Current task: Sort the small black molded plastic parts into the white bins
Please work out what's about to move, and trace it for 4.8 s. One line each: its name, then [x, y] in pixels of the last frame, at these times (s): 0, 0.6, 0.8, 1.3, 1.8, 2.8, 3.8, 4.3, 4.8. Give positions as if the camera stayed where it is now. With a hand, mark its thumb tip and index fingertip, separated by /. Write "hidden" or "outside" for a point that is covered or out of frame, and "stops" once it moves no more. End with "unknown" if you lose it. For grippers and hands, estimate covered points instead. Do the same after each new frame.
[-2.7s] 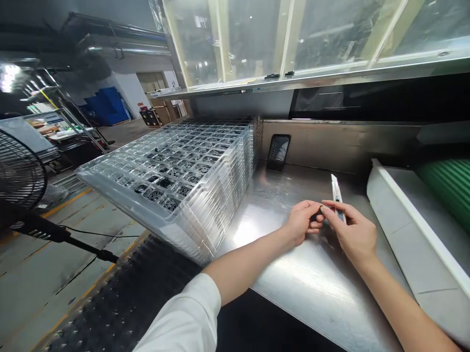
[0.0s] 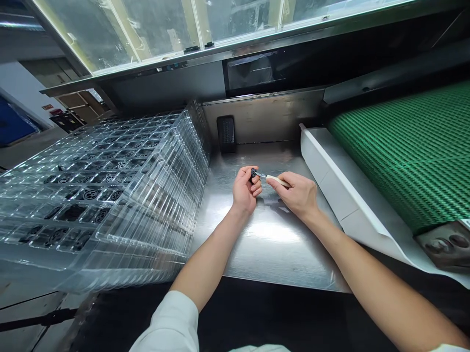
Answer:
cream utility knife: [273, 180] [274, 182] [283, 173] [264, 188] [287, 167] hidden hidden [276, 180] [277, 179]
small black plastic part: [253, 174] [268, 181] [271, 186] [258, 187] [259, 185] hidden [251, 176] [256, 170] [256, 170]
left hand: [252, 166]/[254, 169] [267, 172]/[267, 178] [271, 173]/[269, 179] [257, 177]/[252, 177] [263, 176]/[263, 179] unknown
right hand: [268, 178]/[280, 190] [266, 179]/[269, 181] [269, 180]/[273, 182] [257, 191]/[259, 185] [272, 173]/[268, 174] unknown

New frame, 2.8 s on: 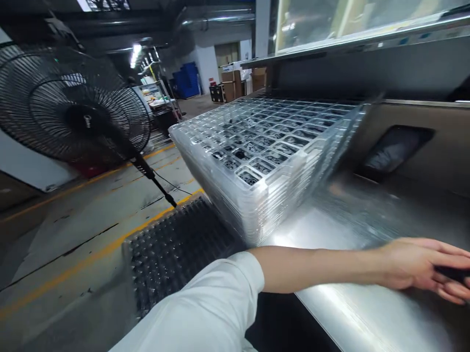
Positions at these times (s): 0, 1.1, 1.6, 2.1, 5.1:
small black plastic part: hidden [440, 237] outside outside hidden

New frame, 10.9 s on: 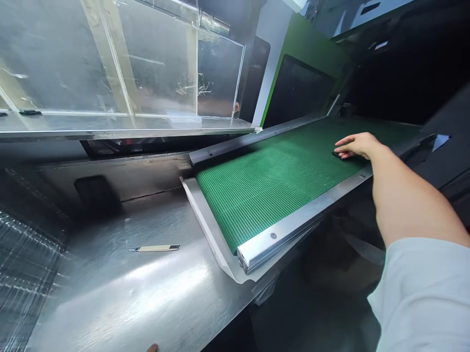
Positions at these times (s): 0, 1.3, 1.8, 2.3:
small black plastic part: hidden hidden [329, 159] [265, 160]

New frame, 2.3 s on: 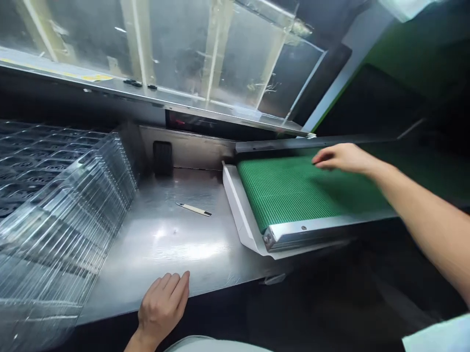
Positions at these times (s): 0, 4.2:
small black plastic part: [314, 163] [187, 226]
left hand: [185, 277]/[190, 276] outside
right hand: [316, 164]/[317, 166] [179, 277]/[170, 277]

